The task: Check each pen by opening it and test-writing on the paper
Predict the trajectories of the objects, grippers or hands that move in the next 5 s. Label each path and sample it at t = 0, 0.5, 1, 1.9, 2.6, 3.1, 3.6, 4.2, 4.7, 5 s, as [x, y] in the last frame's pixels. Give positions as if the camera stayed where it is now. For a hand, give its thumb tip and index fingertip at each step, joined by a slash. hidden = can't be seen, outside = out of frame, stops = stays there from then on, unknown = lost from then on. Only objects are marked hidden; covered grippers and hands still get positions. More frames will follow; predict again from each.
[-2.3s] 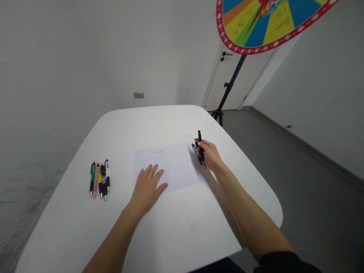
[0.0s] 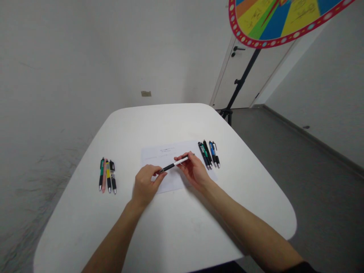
white pen with black clip: [176, 164] [177, 164] [180, 165] [180, 164] [181, 164] [186, 161] [184, 161] [187, 160] [187, 160] [194, 157]
silver pen tip cone: hidden hidden [160, 174] [163, 173] [164, 170] [159, 166] [155, 169] hidden hidden hidden
black rubber pen grip: [168, 168] [168, 169] [167, 171] [168, 170] [169, 169] [176, 164] [173, 166] [179, 163] [179, 162] [185, 159]
left hand: [163, 171]/[162, 173] [163, 173]/[162, 178] [157, 169]/[161, 180] [160, 170]/[162, 179] [166, 173]/[164, 169] [158, 168]/[160, 167] [155, 170]/[159, 165] [166, 171]/[166, 172] [164, 171]/[165, 174] [158, 171]/[158, 176]
right hand: [188, 150]/[184, 157] [181, 156]/[179, 160] [171, 167]/[171, 168] [171, 166]/[172, 167] [173, 164]/[173, 166] [177, 158]/[180, 161] [175, 160]/[178, 162] [174, 165]/[180, 161] [174, 164]/[180, 161] [183, 159]/[188, 156]

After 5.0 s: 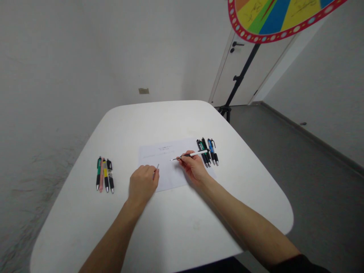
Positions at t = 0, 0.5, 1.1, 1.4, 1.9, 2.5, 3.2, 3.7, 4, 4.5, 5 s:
white pen with black clip: [192, 155] [190, 156] [185, 158] [196, 153] [190, 155] [183, 157] [186, 155] [181, 158] [177, 160] [177, 160] [179, 157]
thin ink refill: [175, 159] [171, 163] [166, 168] [155, 156] [162, 162] stops
black rubber pen grip: [183, 157] [181, 159] [177, 162] [188, 154] [181, 158] [174, 163] [177, 162] [171, 166] [165, 168] [165, 168] [175, 170]
left hand: [156, 170]/[156, 174] [157, 170]/[154, 174] [163, 169]/[162, 173] [148, 165]/[148, 169] [163, 173]/[160, 178] [164, 171]/[162, 171] [168, 176]/[169, 173] [169, 172]/[167, 166] [165, 170]/[163, 169] [168, 172]/[162, 172] [164, 170]/[160, 169]
right hand: [181, 157]/[187, 154] [178, 159]/[184, 155] [172, 164]/[177, 160] [182, 155]/[189, 153] [178, 158]/[183, 155] [172, 167]/[174, 161] [177, 157]/[177, 159] [174, 161]/[177, 159] [173, 162]/[175, 160] [169, 166]/[167, 165] [178, 163]/[178, 167]

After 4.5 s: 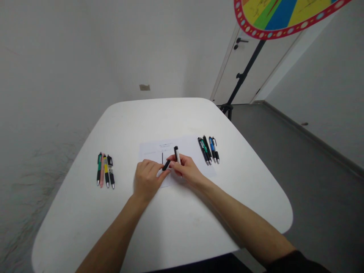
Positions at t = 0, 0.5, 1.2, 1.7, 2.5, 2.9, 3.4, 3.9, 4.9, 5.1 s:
white pen with black clip: [178, 157] [180, 155] [183, 149] [178, 156] [177, 157] [180, 150] [186, 150] [183, 153] [186, 153] [186, 153]
black rubber pen grip: [166, 165] [176, 167] [173, 165] [173, 165] [173, 165] [174, 164] [166, 162] [167, 161] [174, 155] [174, 156]
left hand: [169, 169]/[163, 169] [165, 167]/[161, 166] [154, 163]/[153, 164] [150, 163]/[150, 163] [168, 174]/[169, 165] [176, 178]/[178, 171] [162, 164]/[163, 163] [162, 164]/[161, 162] [166, 167]/[165, 164] [166, 167]/[166, 167]
right hand: [170, 163]/[168, 162] [178, 160]/[179, 164] [184, 152]/[181, 157] [178, 161]/[177, 156] [180, 164]/[176, 154] [182, 158]/[178, 150] [182, 152]/[184, 144] [179, 154]/[181, 152] stops

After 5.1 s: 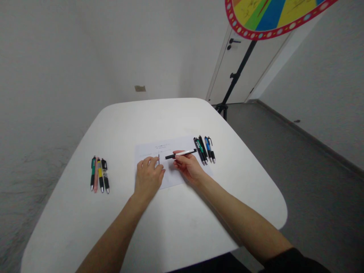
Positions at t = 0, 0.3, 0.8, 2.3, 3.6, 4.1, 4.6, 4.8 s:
white pen with black clip: [181, 154] [181, 154] [181, 154] [176, 158] [184, 151] [196, 146] [190, 148] [189, 148]
thin ink refill: [159, 161] [159, 161] [159, 161] [159, 161] [170, 168] [155, 155] [154, 150] [161, 156]
black rubber pen grip: [170, 157] [170, 157] [171, 158] [168, 161] [177, 153] [188, 145] [182, 149] [181, 149]
left hand: [163, 169]/[162, 168] [162, 168]/[162, 168] [157, 164]/[159, 166] [163, 168]/[160, 163] [159, 172]/[161, 173] [149, 164]/[152, 166] [149, 163]/[149, 159] [147, 163]/[149, 161]
right hand: [174, 156]/[174, 153] [174, 156]/[175, 153] [174, 156]/[175, 153] [171, 157]/[172, 158] [178, 150]/[180, 151] [189, 142]/[191, 144] [184, 147]/[185, 147] [183, 147]/[185, 148]

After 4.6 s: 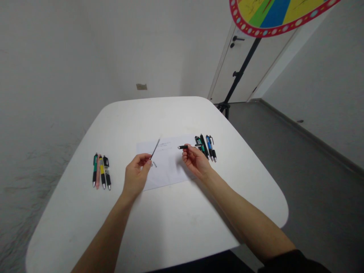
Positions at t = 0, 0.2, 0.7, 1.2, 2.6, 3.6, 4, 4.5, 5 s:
white pen with black clip: [191, 146] [190, 147] [186, 150] [177, 156] [180, 154] [181, 153] [180, 154] [180, 153] [177, 156]
thin ink refill: [155, 148] [162, 154] [163, 157] [161, 163] [163, 159] hidden hidden hidden hidden
black rubber pen grip: [184, 147] [183, 147] [176, 153] [166, 162] [169, 157] [171, 156] [170, 158] [170, 158] [166, 162]
left hand: [151, 161]/[150, 157] [149, 160]/[151, 158] [153, 161]/[154, 160] [160, 164]/[156, 165] [156, 164]/[154, 162] [155, 162]/[156, 164] [156, 162]/[158, 164] [157, 162]/[159, 163] [161, 164]/[161, 164]
right hand: [185, 145]/[187, 145] [185, 146]/[186, 146] [179, 150]/[180, 150] [171, 158]/[170, 158] [173, 154]/[173, 155] [175, 154]/[176, 153] [174, 155]/[174, 154] [173, 156]/[174, 154] [171, 159]/[171, 158]

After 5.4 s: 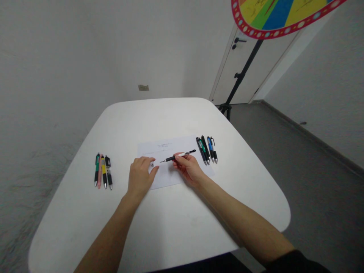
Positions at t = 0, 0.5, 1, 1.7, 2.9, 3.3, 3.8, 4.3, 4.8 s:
white pen with black clip: [181, 155] [181, 154] [180, 155] [178, 158] [178, 159] [177, 159] [178, 158] [180, 159] [195, 160]
silver pen tip cone: [152, 165] [154, 164] [160, 162] [162, 164] [160, 166] [160, 165] [160, 166] [164, 169] [182, 172]
black rubber pen grip: [170, 159] [171, 158] [169, 159] [167, 163] [166, 164] [166, 164] [166, 163] [170, 166] [187, 167]
left hand: [156, 165]/[156, 160] [155, 164]/[157, 165] [160, 162]/[157, 162] [159, 165]/[161, 166] [162, 166]/[163, 164] [163, 167]/[163, 164] [163, 167]/[164, 165] [166, 169]/[164, 172] [168, 171]/[163, 173]
right hand: [174, 156]/[175, 156] [176, 155]/[176, 155] [173, 157]/[174, 156] [171, 159]/[172, 161] [170, 160]/[172, 162] [171, 159]/[172, 162] [171, 158]/[172, 161] [175, 153]/[173, 155] [209, 138]/[205, 157]

